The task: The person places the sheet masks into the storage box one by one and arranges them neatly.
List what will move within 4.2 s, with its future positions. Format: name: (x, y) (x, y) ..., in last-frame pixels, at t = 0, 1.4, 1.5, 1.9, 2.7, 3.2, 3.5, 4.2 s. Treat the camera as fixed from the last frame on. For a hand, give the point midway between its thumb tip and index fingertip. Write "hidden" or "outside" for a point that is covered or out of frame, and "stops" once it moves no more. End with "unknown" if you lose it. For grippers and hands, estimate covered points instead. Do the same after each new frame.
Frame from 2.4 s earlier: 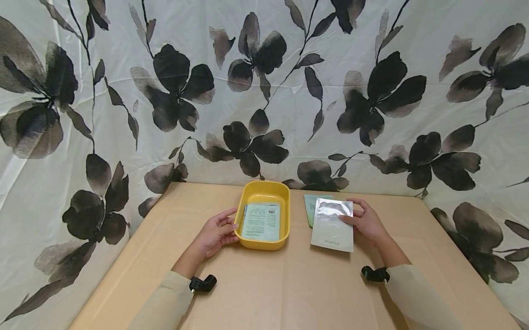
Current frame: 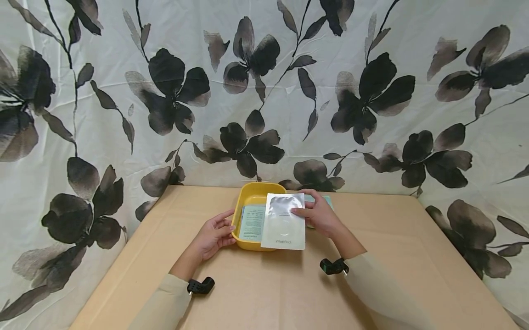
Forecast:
silver-white sheet mask packet: (283, 221) (265, 212) (264, 212) (263, 212) (261, 215) stops
right hand: (294, 201) (273, 193) (272, 193) (270, 195) (272, 198) (274, 198) (275, 200) (286, 203)

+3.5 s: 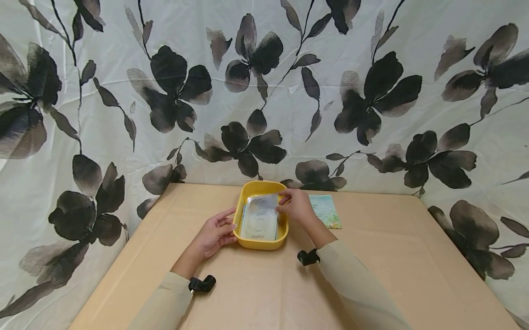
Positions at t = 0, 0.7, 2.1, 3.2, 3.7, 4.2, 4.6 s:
right hand: (275, 202) (286, 206) (321, 205) (326, 200) stops

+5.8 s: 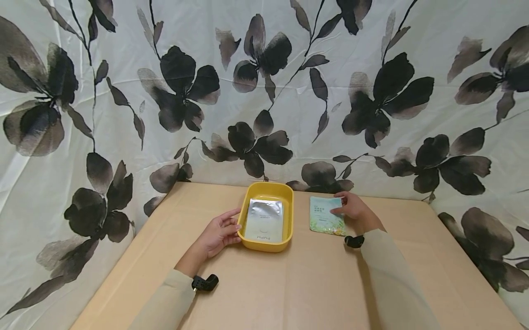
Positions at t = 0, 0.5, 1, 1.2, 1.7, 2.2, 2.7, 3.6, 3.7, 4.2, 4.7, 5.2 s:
green floral sheet mask packet: (326, 215) (325, 217) (325, 219) (324, 219) (323, 220) (322, 221) (319, 224) (305, 228) (301, 228) (286, 225) (274, 219) (265, 219)
right hand: (332, 205) (332, 205) (333, 207) (333, 208) (332, 206) (331, 208) (329, 208) (315, 211) (312, 211) (296, 207) (286, 201) (275, 201)

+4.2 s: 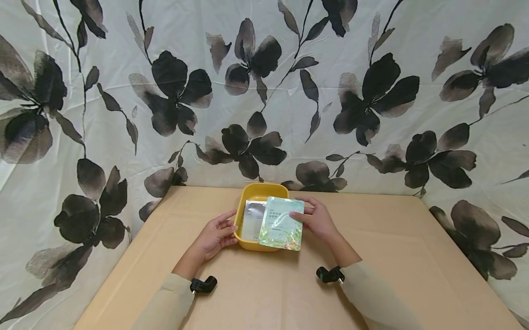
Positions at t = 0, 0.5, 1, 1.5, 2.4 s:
green floral sheet mask packet: (282, 224) (270, 219) (261, 219) stops
right hand: (292, 206) (281, 201) (270, 201) (268, 205) (274, 206)

